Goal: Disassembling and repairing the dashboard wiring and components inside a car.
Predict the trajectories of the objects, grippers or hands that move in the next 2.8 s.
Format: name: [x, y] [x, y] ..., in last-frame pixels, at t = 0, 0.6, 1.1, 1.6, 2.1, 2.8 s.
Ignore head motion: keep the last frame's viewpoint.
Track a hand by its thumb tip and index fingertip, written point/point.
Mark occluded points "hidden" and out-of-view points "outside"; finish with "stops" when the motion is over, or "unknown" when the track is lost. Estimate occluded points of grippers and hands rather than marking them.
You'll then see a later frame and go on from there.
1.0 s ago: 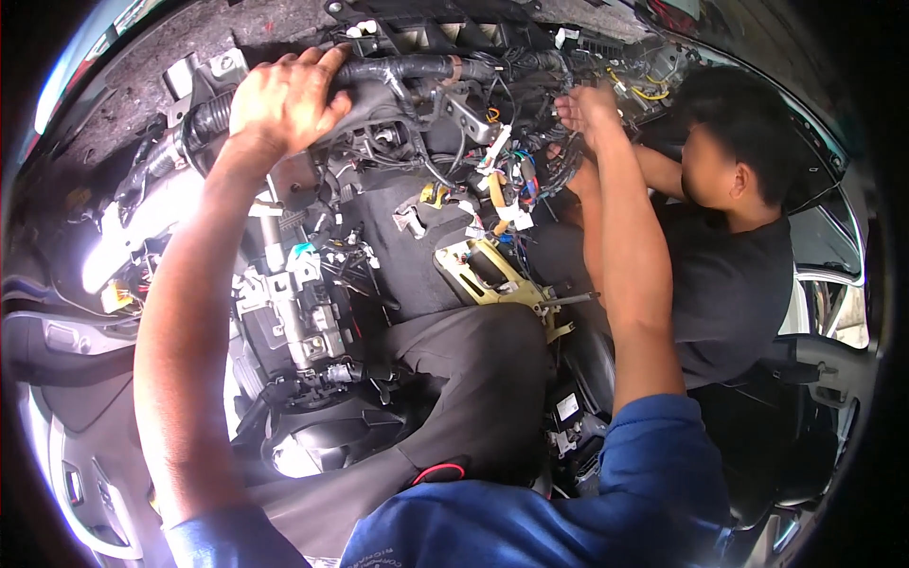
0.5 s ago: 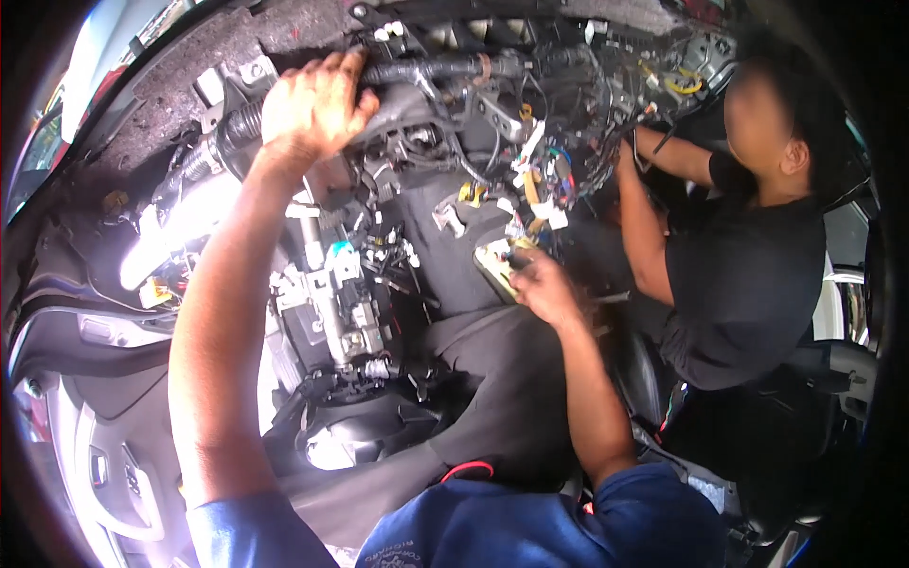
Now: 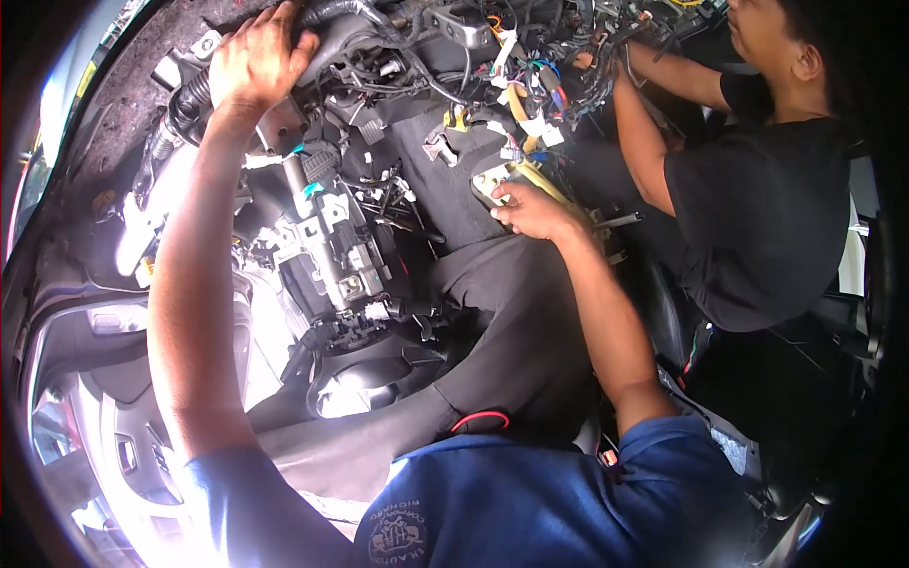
left hand: [312, 35]/[295, 3] [314, 369]/[318, 346] [315, 406]/[319, 394] [332, 427]/[338, 407] [340, 428]/[343, 407] [313, 396]/[311, 378]
right hand: [491, 214]/[493, 201] [481, 240]/[487, 213] [623, 352]/[647, 330] [604, 353]/[640, 315] [489, 223]/[488, 209] [392, 225]/[401, 218]

